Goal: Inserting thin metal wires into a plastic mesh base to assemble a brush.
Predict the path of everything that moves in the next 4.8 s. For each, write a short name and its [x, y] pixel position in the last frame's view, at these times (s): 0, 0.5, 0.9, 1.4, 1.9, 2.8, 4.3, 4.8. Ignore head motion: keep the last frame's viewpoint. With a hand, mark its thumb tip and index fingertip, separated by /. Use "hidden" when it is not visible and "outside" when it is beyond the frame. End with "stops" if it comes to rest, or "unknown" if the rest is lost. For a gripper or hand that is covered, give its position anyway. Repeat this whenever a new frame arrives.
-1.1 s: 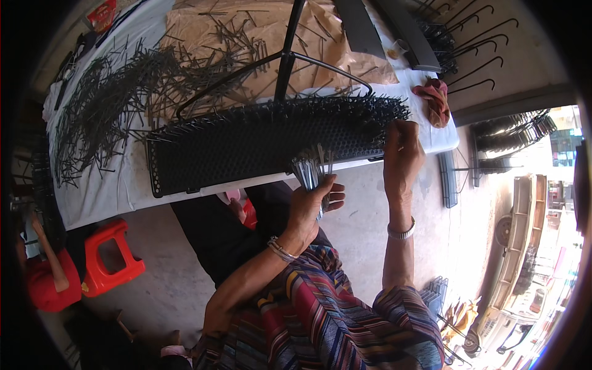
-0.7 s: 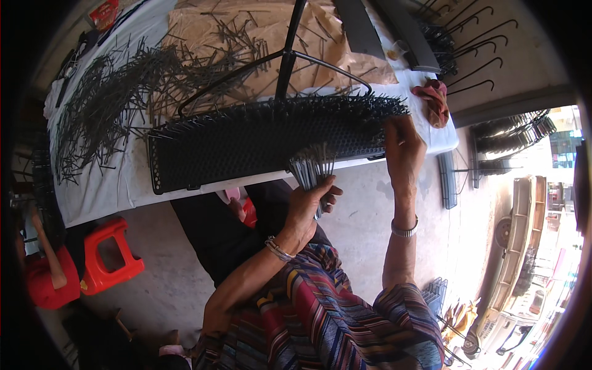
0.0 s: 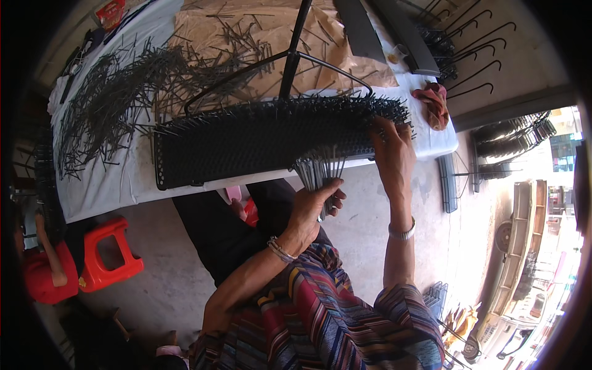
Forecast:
right hand: [376, 133]/[379, 128] [413, 144]/[411, 138] [396, 134]/[395, 131] [383, 146]/[383, 134] [410, 154]/[410, 147] [395, 136]/[395, 134] [394, 128]/[393, 125] [376, 116]/[376, 113]

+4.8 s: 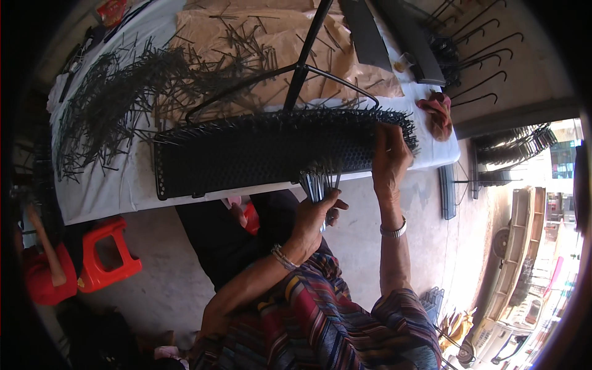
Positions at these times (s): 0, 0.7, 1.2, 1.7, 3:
bundle of thin metal wires: [319, 186] [310, 190] [310, 194] [308, 196] [309, 191]
left hand: [335, 191]/[339, 196] [331, 198]/[331, 201] [330, 203]/[331, 208] [334, 205]/[335, 211] [334, 198]/[337, 197]
right hand: [380, 130]/[380, 127] [372, 136]/[375, 122] outside outside [349, 180]/[348, 176]

